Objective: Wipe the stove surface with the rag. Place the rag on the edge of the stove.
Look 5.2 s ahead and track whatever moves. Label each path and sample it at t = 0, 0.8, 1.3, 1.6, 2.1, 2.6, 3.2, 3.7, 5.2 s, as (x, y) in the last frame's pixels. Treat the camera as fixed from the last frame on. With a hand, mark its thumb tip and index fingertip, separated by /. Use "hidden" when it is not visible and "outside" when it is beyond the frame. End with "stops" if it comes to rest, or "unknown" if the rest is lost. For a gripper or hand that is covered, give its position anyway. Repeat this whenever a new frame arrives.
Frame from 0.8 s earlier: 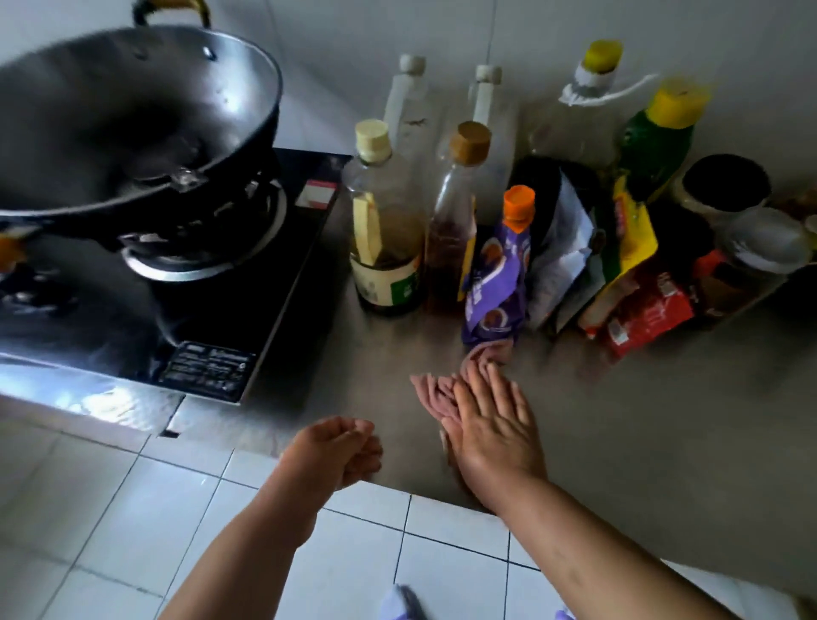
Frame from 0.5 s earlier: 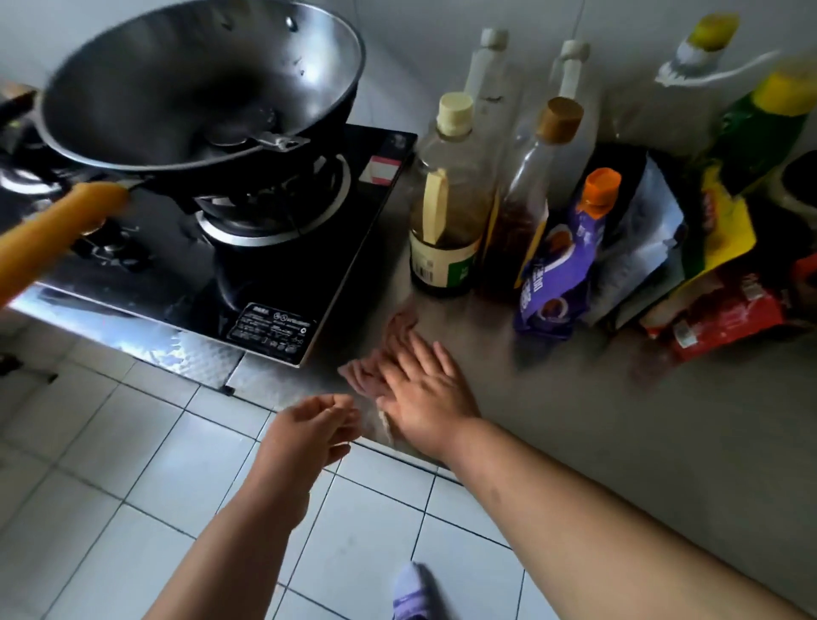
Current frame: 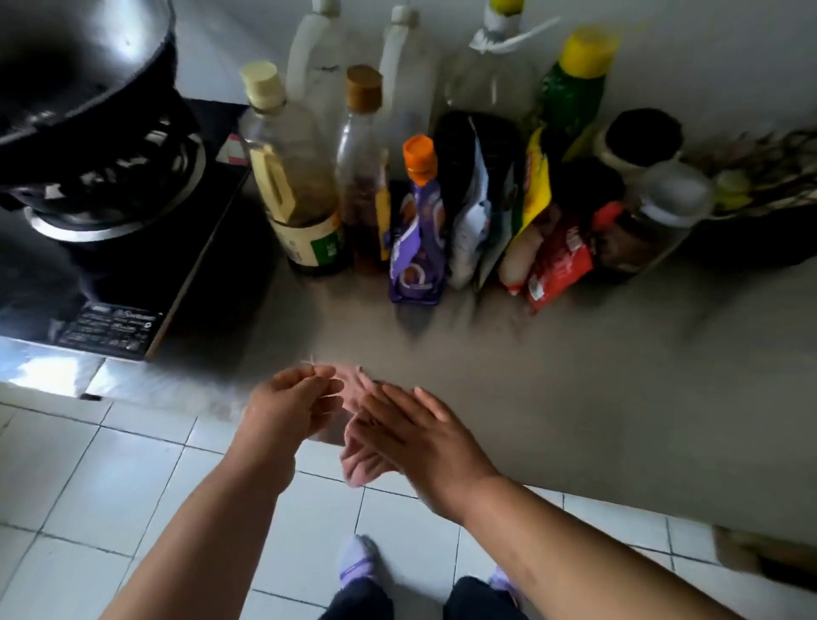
pink rag: (357, 422) (671, 393) (497, 312) (395, 284) (213, 261) (55, 273) (68, 278) stops
clear jar with translucent lid: (654, 220) (654, 220) (654, 220) (654, 220) (654, 220) (654, 220) (654, 220) (654, 220) (608, 260)
left hand: (327, 375)/(338, 375) (643, 352)/(642, 355) (665, 360)/(629, 278) (438, 299)/(425, 242) (166, 251)/(161, 226) outside (285, 242)/(291, 235) (497, 260)/(510, 268) (610, 265)/(622, 263)
right hand: (391, 453)/(359, 426) (775, 422)/(740, 386) (571, 284)/(553, 254) (443, 196)/(402, 209) (371, 233)/(364, 237) (295, 253)/(289, 260) (385, 258)/(374, 263) (604, 298)/(592, 303) (667, 207)/(640, 238)

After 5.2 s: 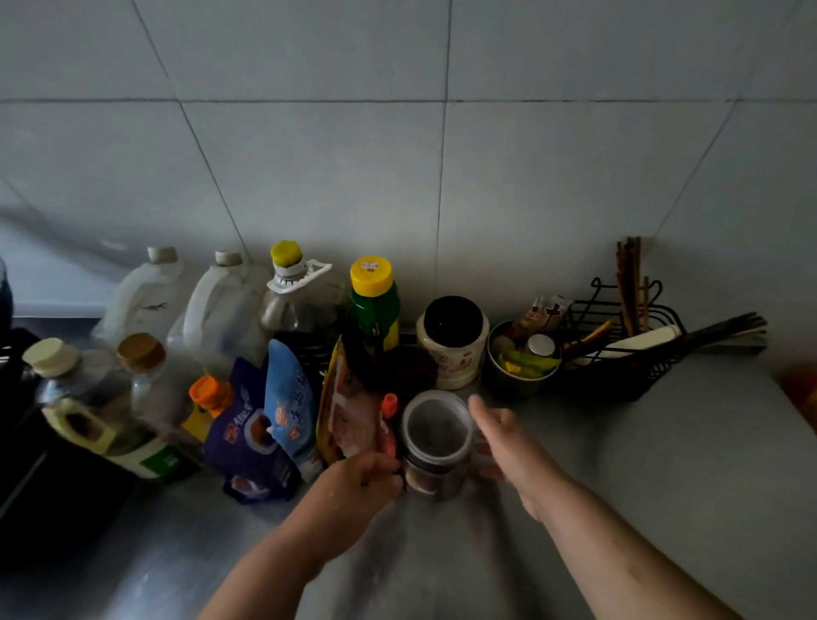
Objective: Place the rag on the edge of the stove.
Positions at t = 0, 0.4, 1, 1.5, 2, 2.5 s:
small round tub of seasoning packets: (523, 360) (521, 373) (478, 401) stops
black wire utensil rack with chopsticks: (619, 345) (619, 345) (619, 345) (592, 353) (550, 348) (537, 363)
left hand: (402, 475)/(410, 473) (383, 483)/(394, 484) (398, 489)/(409, 486) (393, 494)/(404, 487) (356, 500)/(368, 496) (296, 526)/(307, 526)
right hand: (465, 397)/(467, 413) (505, 407)/(516, 392) (535, 409)/(536, 385) (541, 365)/(542, 337) (517, 363)/(513, 343) (471, 492)/(486, 451)

